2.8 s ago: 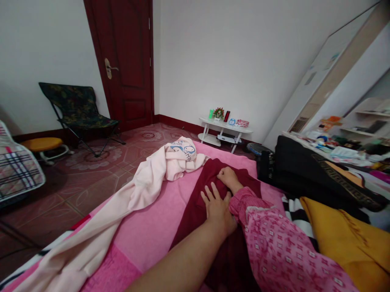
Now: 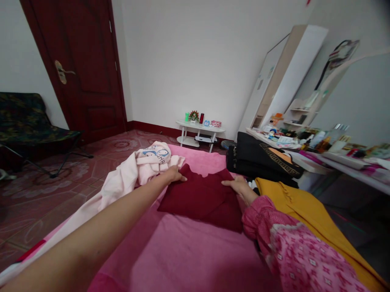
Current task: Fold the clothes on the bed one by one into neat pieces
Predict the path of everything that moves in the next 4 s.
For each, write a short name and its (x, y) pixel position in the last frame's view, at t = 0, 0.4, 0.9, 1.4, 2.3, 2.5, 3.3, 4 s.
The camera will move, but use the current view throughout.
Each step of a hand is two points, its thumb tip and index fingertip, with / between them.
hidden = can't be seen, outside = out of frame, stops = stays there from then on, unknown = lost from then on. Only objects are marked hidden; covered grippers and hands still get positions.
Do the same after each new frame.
burgundy zip-neck top: (202, 197) (211, 176) (208, 201) (206, 196) (205, 218) (207, 220) (200, 218) (205, 224)
left hand: (187, 178)/(183, 174) (174, 176)/(181, 174) (167, 205)/(178, 202) (193, 210)/(197, 200) (212, 204)/(214, 189) (211, 207)/(212, 191) (189, 184)/(187, 184) (221, 209)/(219, 191)
right hand: (220, 180)/(223, 181) (245, 195)/(238, 187) (247, 223)/(238, 217) (225, 225)/(215, 210) (214, 199)/(214, 187) (213, 202)/(213, 190) (213, 201)/(212, 189) (218, 201)/(217, 192)

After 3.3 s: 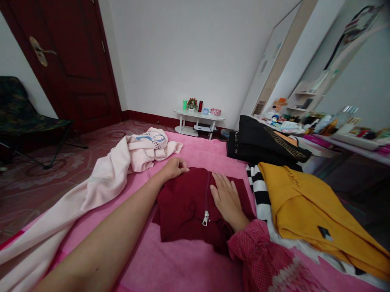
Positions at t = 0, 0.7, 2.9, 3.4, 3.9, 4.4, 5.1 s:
burgundy zip-neck top: (200, 204) (209, 215) (342, 163) (329, 204) (318, 205) (320, 203) (311, 204)
left hand: (188, 170)/(185, 170) (223, 193)/(221, 176) (184, 182)/(185, 179) stops
right hand: (213, 186)/(213, 174) (219, 186)/(218, 177) outside (363, 244)/(361, 227) (294, 179)/(313, 175) (320, 182)/(326, 187) (309, 178)/(316, 184)

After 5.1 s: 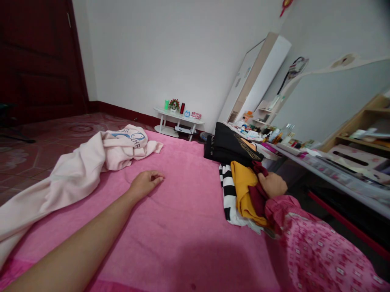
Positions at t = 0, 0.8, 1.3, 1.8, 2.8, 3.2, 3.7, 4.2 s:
burgundy zip-neck top: (260, 193) (249, 187) (251, 189) (266, 192) stops
pale pink printed sweatshirt: (76, 169) (76, 169) (76, 169) (76, 169) (96, 163) (121, 142) (160, 194) (152, 207)
left hand: (163, 179)/(164, 178) (163, 179)/(164, 178) (163, 179)/(164, 178) (163, 180)/(164, 179) (111, 150)/(102, 141) (126, 104)/(121, 98) (179, 242)/(184, 221) (138, 170)/(129, 176)
right hand: (260, 174)/(264, 179) (232, 167)/(243, 170) (240, 171)/(244, 167) (183, 200)/(184, 184) (170, 195)/(167, 188) (178, 185)/(177, 180) (214, 175)/(202, 174) (205, 176)/(195, 177)

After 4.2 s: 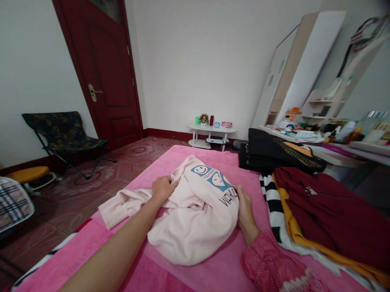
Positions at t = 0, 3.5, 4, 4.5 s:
pale pink printed sweatshirt: (192, 209) (208, 208) (203, 195) (209, 195)
left hand: (179, 180)/(173, 184) (195, 193)/(196, 189) (175, 167)/(174, 173) (147, 145)/(147, 148)
right hand: (240, 187)/(230, 187) (243, 187)/(240, 193) (270, 164)/(269, 162) (261, 150)/(264, 147)

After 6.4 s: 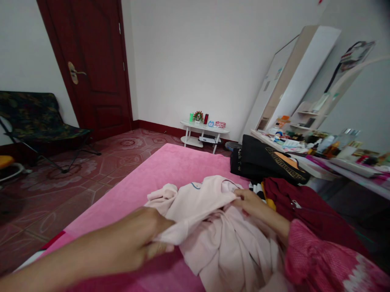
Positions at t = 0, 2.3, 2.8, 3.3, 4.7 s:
pale pink printed sweatshirt: (219, 227) (201, 196) (200, 213) (199, 225) (195, 222)
right hand: (233, 202)/(234, 205) (263, 202)/(256, 191) unknown

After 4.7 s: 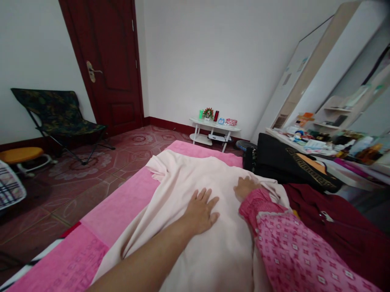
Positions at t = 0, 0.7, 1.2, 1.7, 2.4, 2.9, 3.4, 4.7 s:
pale pink printed sweatshirt: (204, 223) (189, 220) (192, 215) (204, 223) (198, 220) (197, 215) (199, 211) (211, 229)
right hand: (234, 185)/(237, 180) (224, 190)/(227, 183) (227, 190)/(228, 185) (228, 190)/(228, 186) (200, 172)/(204, 168) (193, 166)/(194, 155) (207, 153)/(208, 147) (262, 196)/(262, 194)

